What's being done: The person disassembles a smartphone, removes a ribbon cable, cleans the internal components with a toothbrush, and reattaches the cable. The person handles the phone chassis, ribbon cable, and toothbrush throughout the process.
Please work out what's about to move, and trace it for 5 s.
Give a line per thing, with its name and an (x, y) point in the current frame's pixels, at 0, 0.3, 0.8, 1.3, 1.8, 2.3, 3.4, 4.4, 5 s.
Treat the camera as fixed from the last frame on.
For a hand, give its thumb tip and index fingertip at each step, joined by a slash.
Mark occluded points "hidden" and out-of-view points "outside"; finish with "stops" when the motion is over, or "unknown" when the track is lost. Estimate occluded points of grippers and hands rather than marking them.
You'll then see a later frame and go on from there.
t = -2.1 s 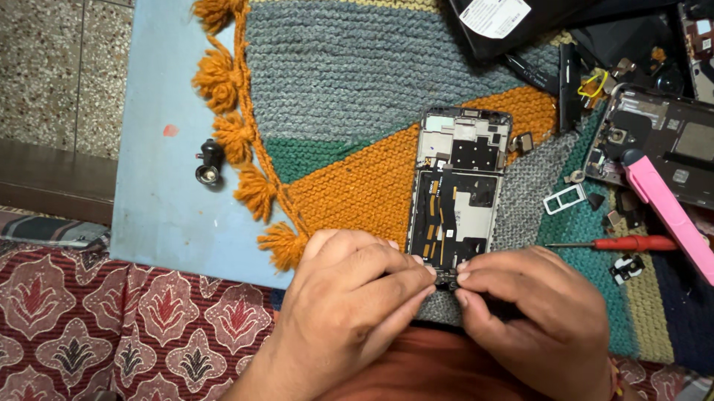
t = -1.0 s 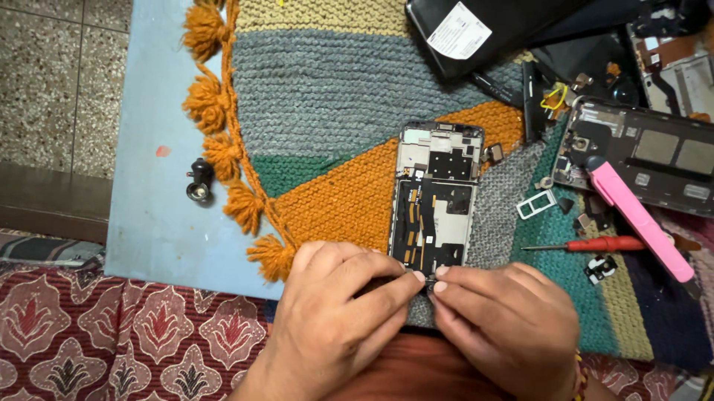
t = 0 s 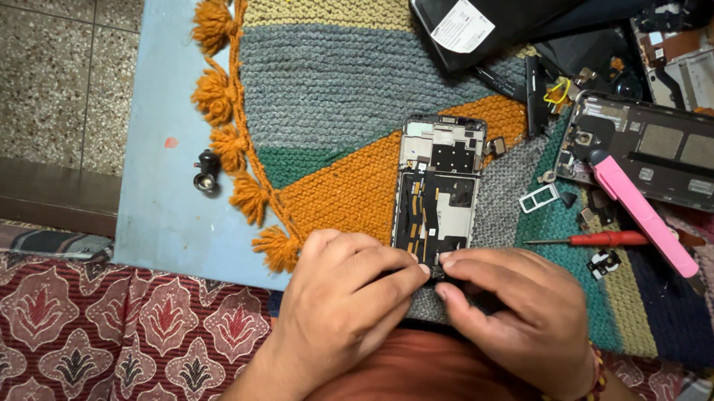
black ribbon cable with small circuit board: (432, 250) (433, 248) (431, 248) (433, 249) (433, 250) (432, 249) (432, 247) (430, 260) (484, 320)
left hand: (413, 297)/(423, 272) (412, 297)/(423, 273) (413, 297)/(424, 271) (414, 295)/(423, 273) (413, 296)/(426, 274) (416, 294)/(423, 270) (422, 290)/(421, 271) (417, 284)/(410, 236) (481, 363)/(451, 297)
right hand: (442, 288)/(455, 267) (445, 286)/(451, 269) (449, 280)/(453, 270) (451, 288)/(450, 273) (446, 294)/(450, 279) (442, 287)/(443, 274) (443, 285)/(450, 270) (446, 284)/(457, 261) (510, 342)/(521, 305)

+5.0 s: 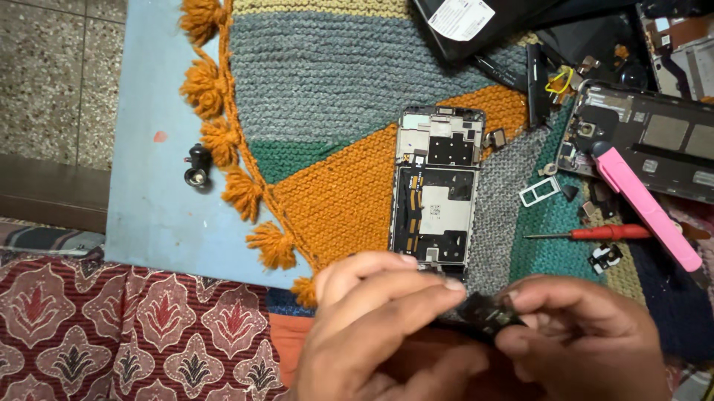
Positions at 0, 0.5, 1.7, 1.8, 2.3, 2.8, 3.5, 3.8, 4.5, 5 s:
black ribbon cable with small circuit board: (482, 315) (457, 316) (451, 313) (452, 314) (452, 310) (461, 326) (450, 331) (457, 336) (442, 331) (442, 325)
left hand: (478, 361)/(448, 294) (458, 342)/(445, 324) (453, 342)/(437, 345) (453, 342)/(440, 345) (452, 339)/(444, 333) (457, 342)/(451, 326) (412, 327)/(349, 233) (442, 356)/(436, 296) (416, 384)/(423, 370) (445, 354)/(438, 350)
right hand: (509, 337)/(520, 300) (503, 329)/(505, 309) (478, 325)/(486, 319) (480, 330)/(489, 319) (486, 330)/(500, 308) (490, 334)/(494, 312) (484, 327)/(492, 317) (469, 334)/(484, 311) (522, 293)/(522, 280) (470, 352)/(463, 324)

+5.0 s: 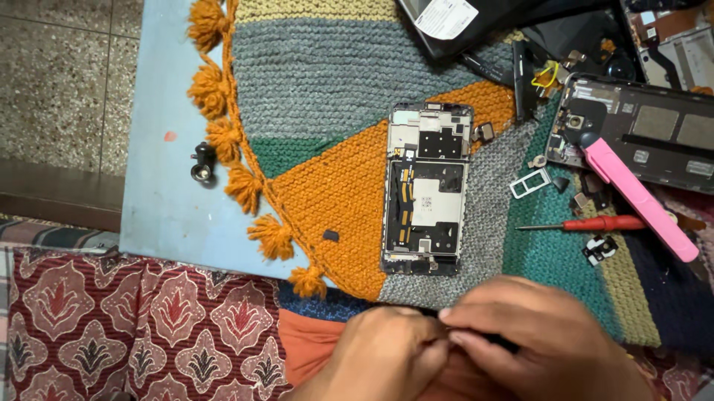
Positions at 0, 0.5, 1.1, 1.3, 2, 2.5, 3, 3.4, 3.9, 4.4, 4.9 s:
black ribbon cable with small circuit board: (437, 316) (444, 258) (454, 266) (447, 268) (471, 262) (459, 270) (457, 279) (456, 263) (456, 259) (458, 263) (454, 266)
left hand: (442, 346)/(435, 342) (427, 262)/(421, 267) (438, 295)/(441, 272) (434, 309)/(439, 270) (435, 305)/(421, 225) (450, 296)/(450, 267) (443, 300)/(445, 273) (441, 285)/(444, 246) (445, 282)/(441, 266) (446, 281)/(439, 279) (449, 286)/(441, 283)
right hand: (464, 341)/(455, 314) (494, 292)/(483, 259) (480, 288)/(484, 262) (469, 286)/(473, 265) (492, 271)/(499, 250) (478, 291)/(484, 269) (472, 290)/(474, 296) (479, 280)/(484, 264) (481, 277)/(500, 257) (475, 273)/(509, 272) (477, 276)/(503, 269)

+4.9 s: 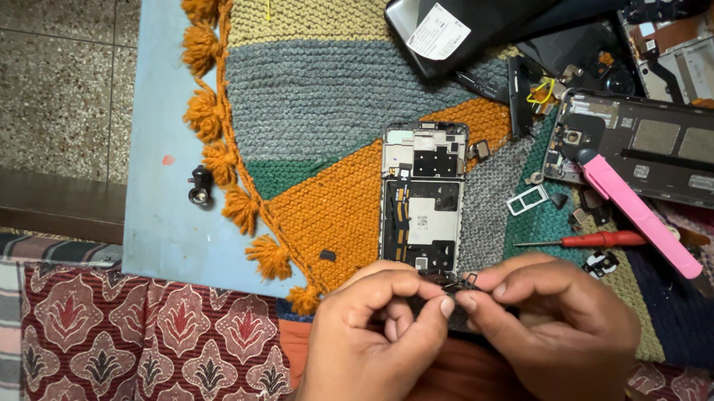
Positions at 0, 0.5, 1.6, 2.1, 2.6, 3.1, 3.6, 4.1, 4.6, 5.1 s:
black ribbon cable with small circuit board: (451, 285) (445, 289) (464, 304) (444, 289) (443, 290) (454, 301) (455, 311) (452, 307) stops
left hand: (445, 307)/(438, 303) (446, 311)/(436, 303) (439, 325)/(446, 307) (437, 304)/(434, 276) (432, 306)/(434, 272) (417, 317)/(440, 300) (413, 317)/(442, 318) (413, 319)/(436, 313) (408, 311)/(431, 301) (420, 315)/(436, 288)
right hand: (474, 294)/(500, 289) (468, 298)/(492, 292) (464, 303)/(481, 310) (457, 292)/(478, 271) (460, 306)/(474, 291) (465, 321)/(478, 310) (473, 328)/(488, 320) (470, 329)/(472, 316) (464, 323)/(475, 307) (476, 306)/(487, 302)

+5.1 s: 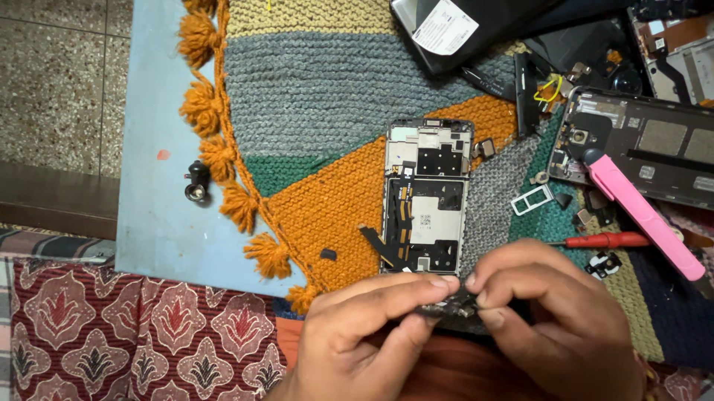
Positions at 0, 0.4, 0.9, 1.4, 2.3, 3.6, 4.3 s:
black ribbon cable with small circuit board: (451, 305) (443, 300) (448, 305) (450, 308) (448, 315) (447, 327) (453, 333)
left hand: (424, 317)/(440, 289) (428, 313)/(433, 281) (436, 323)/(436, 284) (439, 326)/(438, 285) (453, 334)/(440, 301) (456, 332)/(444, 314) (455, 334)/(448, 320)
right hand: (480, 308)/(491, 303) (481, 321)/(488, 317) (483, 315)/(483, 307) (481, 336)/(479, 304) (471, 330)/(483, 312) (465, 338)/(479, 310) (475, 332)/(483, 307)

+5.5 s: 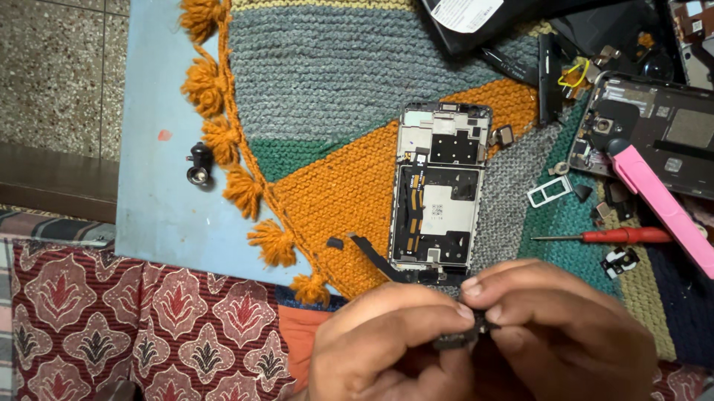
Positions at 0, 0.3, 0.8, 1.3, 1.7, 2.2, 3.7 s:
black ribbon cable with small circuit board: (469, 329) (469, 326) (468, 321) (472, 329) (468, 305) (472, 294) (363, 230)
left hand: (465, 327)/(459, 316) (463, 323)/(455, 313) (459, 323)/(453, 312) (458, 356)/(459, 325) (473, 356)/(475, 338) (469, 331)/(471, 324) (415, 305)/(404, 266)
right hand: (500, 324)/(498, 313) (497, 319)/(496, 313) (488, 334)/(495, 314) (488, 348)/(497, 322) (485, 345)/(491, 322) (505, 310)/(492, 294) (483, 239)/(503, 206)

